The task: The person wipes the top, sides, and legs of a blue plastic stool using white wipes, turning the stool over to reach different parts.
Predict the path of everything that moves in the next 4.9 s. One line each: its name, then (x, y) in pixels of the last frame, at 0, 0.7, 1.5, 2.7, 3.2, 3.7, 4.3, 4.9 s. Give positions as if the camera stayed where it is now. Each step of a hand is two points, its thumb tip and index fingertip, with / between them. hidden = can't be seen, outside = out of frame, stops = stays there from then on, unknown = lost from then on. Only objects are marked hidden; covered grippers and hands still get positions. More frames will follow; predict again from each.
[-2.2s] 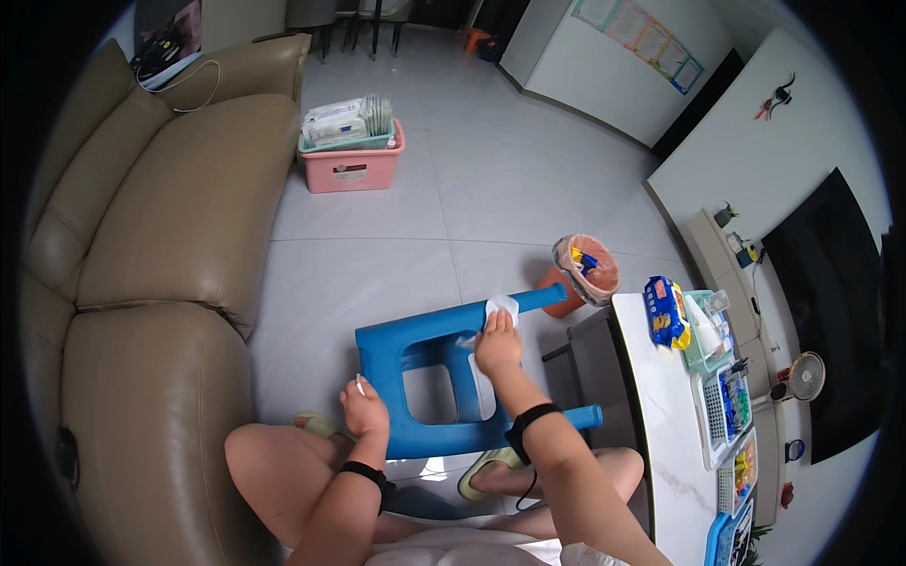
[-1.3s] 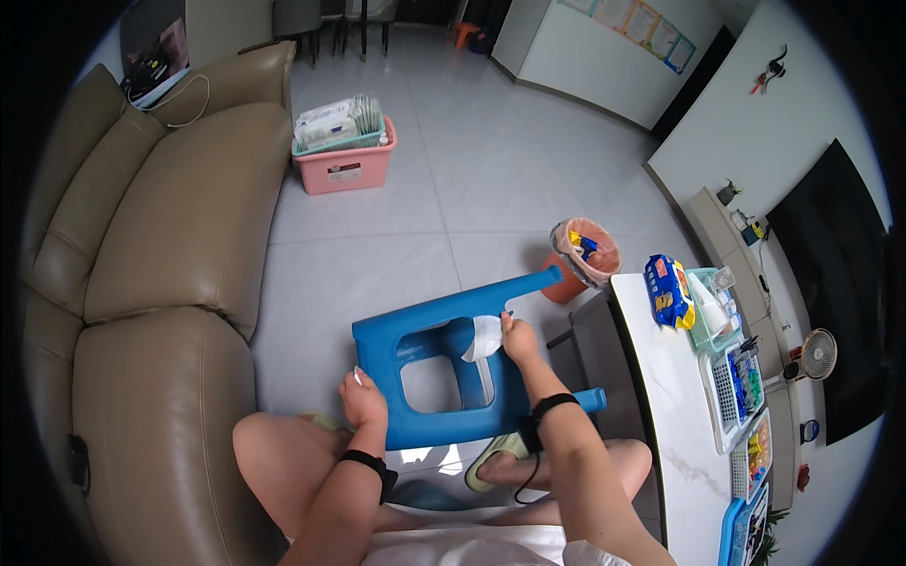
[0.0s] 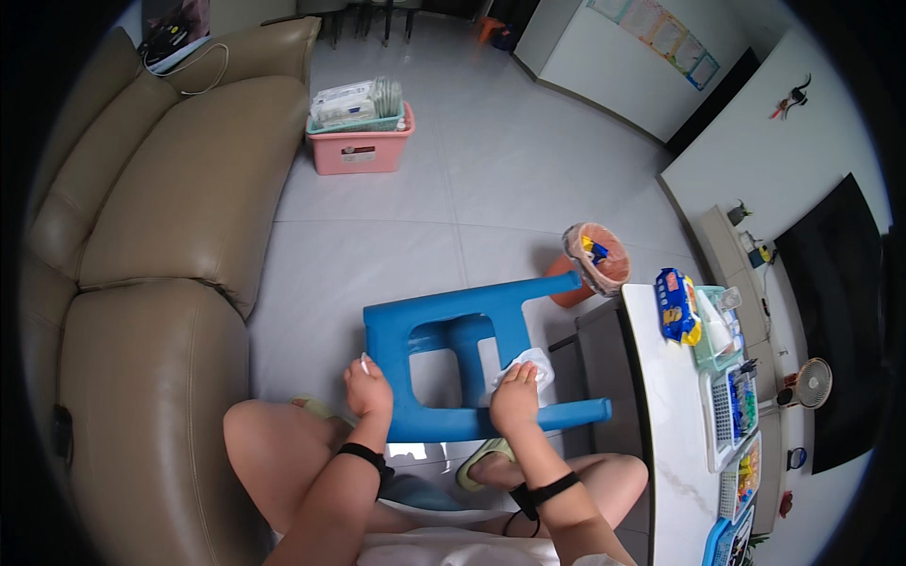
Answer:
white wipe: (528, 369) (391, 350) (404, 363) (403, 363) (392, 330) (378, 361) (413, 403) (545, 404)
crumpled white wipe: (365, 364) (369, 363) (369, 365) (348, 365) (380, 378) (367, 376) (352, 373) (408, 369)
left hand: (364, 359)/(360, 364) (374, 361)/(369, 365) (371, 360)/(370, 367) (334, 363)/(345, 367) (389, 373)/(377, 376) (418, 417)/(396, 383) (364, 372)/(363, 358) (403, 371)/(406, 364)
right hand: (498, 383)/(508, 366) (405, 325)/(406, 346) (408, 371)/(414, 379) (385, 391)/(395, 372) (387, 343)/(394, 316) (390, 370)/(385, 346) (420, 443)/(413, 411) (516, 419)/(535, 394)

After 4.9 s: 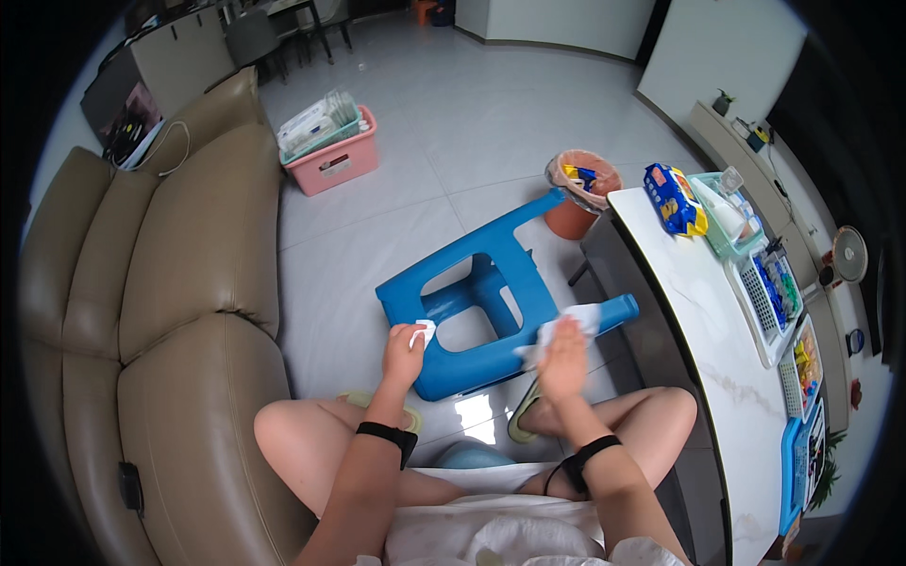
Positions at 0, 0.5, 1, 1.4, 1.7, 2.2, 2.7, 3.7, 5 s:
blue plastic stool: (484, 304) (489, 303) (488, 295) (444, 283) (438, 280) (441, 282) (441, 282) (440, 275) (435, 273)
white wipe: (565, 331) (543, 341) (550, 327) (481, 302) (552, 266) (531, 277) (541, 269) (535, 256) (555, 266)
left hand: (419, 335)/(422, 329) (421, 340)/(419, 329) (488, 354)/(466, 350) (434, 330)/(416, 331) (428, 324)/(416, 335) (426, 324)/(418, 333) (422, 323)/(415, 333) (430, 320)/(417, 331) (429, 327)/(415, 336)
right hand: (540, 353)/(553, 324) (539, 349)/(553, 321) (536, 335)/(558, 310) (472, 318)/(480, 289) (536, 283)/(548, 261) (518, 288)/(547, 270) (529, 282)/(553, 261) (529, 259)/(554, 269) (561, 260)/(544, 255)

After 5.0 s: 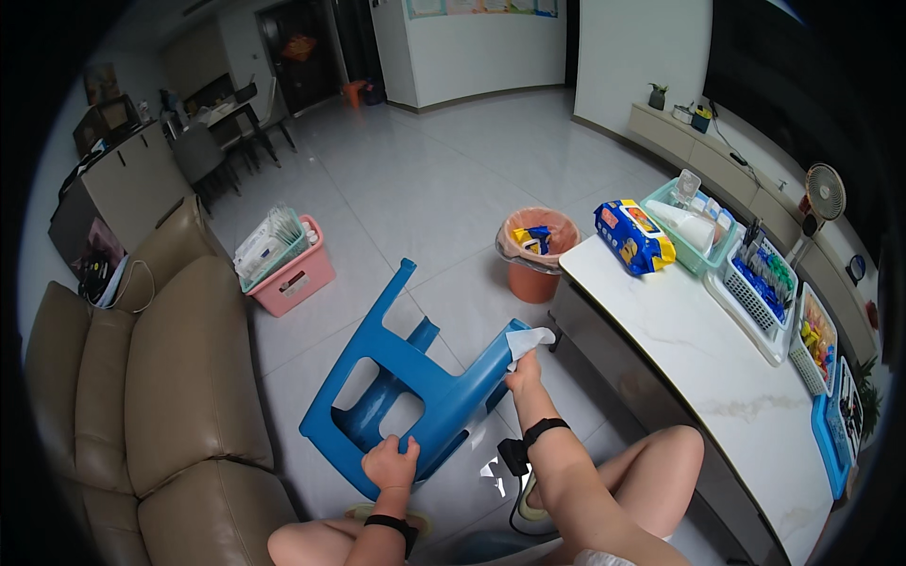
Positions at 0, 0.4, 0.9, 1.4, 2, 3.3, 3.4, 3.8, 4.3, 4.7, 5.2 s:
blue plastic stool: (403, 388) (398, 393) (394, 388) (396, 383) (385, 392) (436, 417) (456, 407) (437, 419) stops
white wipe: (528, 342) (521, 331) (429, 428) (446, 429) (504, 381) (442, 327) (443, 327) (384, 438) (387, 431) (377, 432) (389, 448)
crumpled white wipe: hidden hidden hidden hidden hidden (349, 442) (384, 443) (425, 463) (432, 451) (435, 446) (441, 446)
left hand: (410, 442)/(398, 453) (409, 440)/(398, 451) (388, 437)/(394, 436) (405, 432)/(405, 436) (403, 420)/(402, 433) (356, 444)/(355, 439) (401, 451)/(400, 452) (447, 474)/(444, 477) (452, 467)/(448, 470) (459, 464)/(454, 466) (465, 464)/(464, 453)
right hand: (533, 335)/(514, 334) (492, 332)/(517, 312) (422, 459)/(412, 431) (440, 428)/(466, 416) (500, 373)/(491, 378) (437, 326)/(452, 319) (433, 331)/(441, 307) (385, 452)/(362, 435) (386, 441)/(372, 432) (372, 447)/(353, 428) (399, 452)/(381, 427)

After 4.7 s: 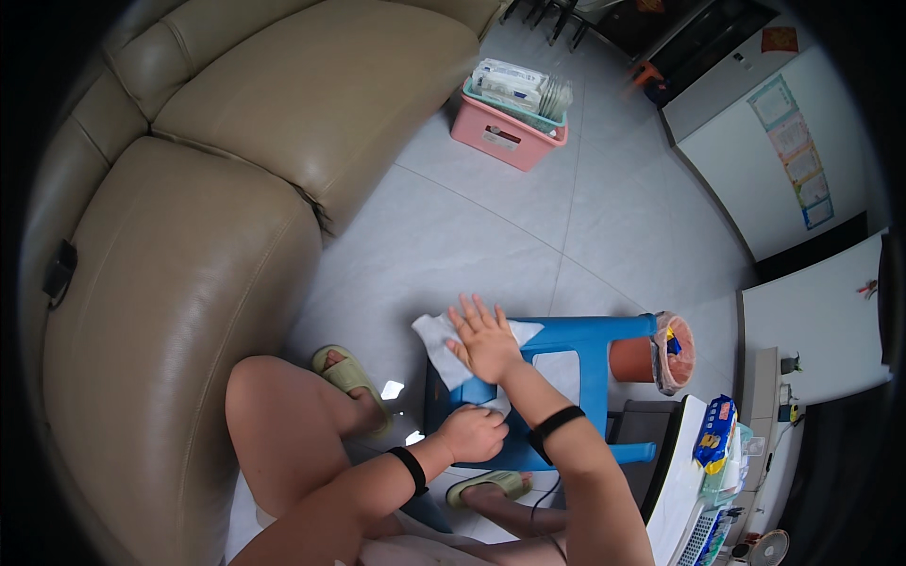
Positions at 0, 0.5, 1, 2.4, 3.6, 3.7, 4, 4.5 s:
white wipe: (467, 342) (461, 366) (464, 338) (485, 347) (497, 336) (496, 334) (494, 336) (567, 324)
right hand: (450, 349)/(449, 314) (468, 379)/(477, 345) (463, 325)/(476, 327) (483, 361)/(479, 329) (486, 353)/(492, 319) (484, 353)/(489, 320) (487, 353)/(493, 320) (559, 333)/(570, 312)

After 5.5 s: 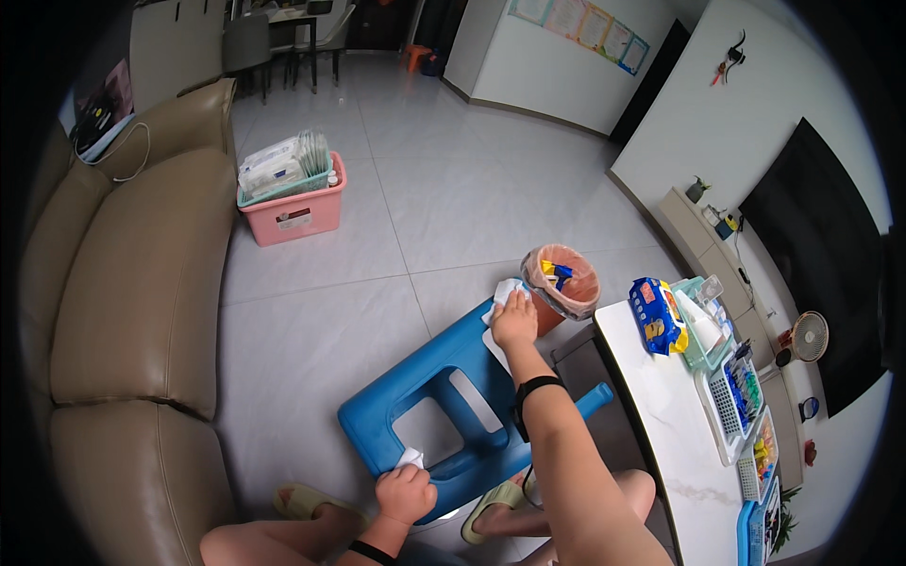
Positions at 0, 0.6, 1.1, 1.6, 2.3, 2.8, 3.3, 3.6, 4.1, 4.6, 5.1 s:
white wipe: (507, 301) (516, 291) (455, 341) (459, 343) (511, 406) (462, 337) (515, 419) (500, 399) (499, 366) (470, 343) (500, 429)
right hand: (498, 304)/(516, 292) (500, 299)/(517, 283) (448, 363)/(448, 342) (468, 341)/(478, 336) (522, 395)/(530, 411) (475, 328)/(478, 344) (510, 421)/(528, 394) (488, 431)/(492, 402) (495, 389)/(507, 364) (457, 343)/(471, 318) (485, 473)/(499, 431)

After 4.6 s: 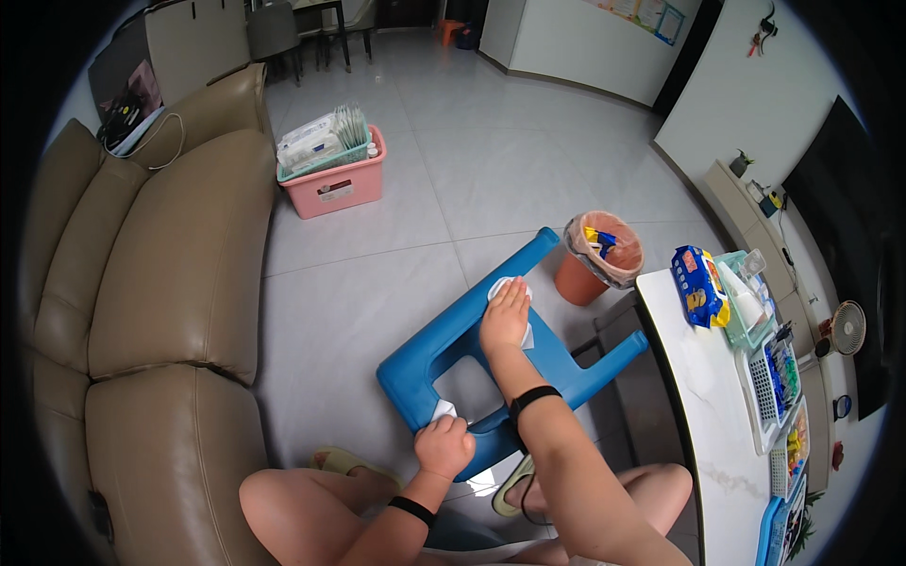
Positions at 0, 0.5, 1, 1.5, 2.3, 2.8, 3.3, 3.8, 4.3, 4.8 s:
white wipe: (510, 306) (536, 394) (589, 355) (562, 377) (425, 422) (454, 441) (564, 369) (431, 405) (425, 413) (493, 397)
crumpled white wipe: (444, 410) (434, 409) (434, 403) (443, 399) (367, 400) (404, 389) (419, 407) (345, 372) (331, 364) (348, 368)
left hand: (464, 432)/(459, 433) (454, 430)/(451, 433) (450, 425)/(448, 429) (452, 419)/(454, 421) (344, 387)/(346, 377) (381, 386)/(385, 372) (400, 399)/(407, 389) (314, 350)/(326, 335) (303, 340)/(315, 324) (317, 341)/(331, 326)
right hand: (497, 306)/(511, 281) (518, 439)/(535, 397) (563, 377)/(595, 352) (555, 399)/(577, 365) (432, 452)/(422, 417) (455, 450)/(458, 416) (555, 393)/(570, 361) (416, 441)/(401, 414) (414, 441)/(414, 406) (495, 432)/(492, 400)

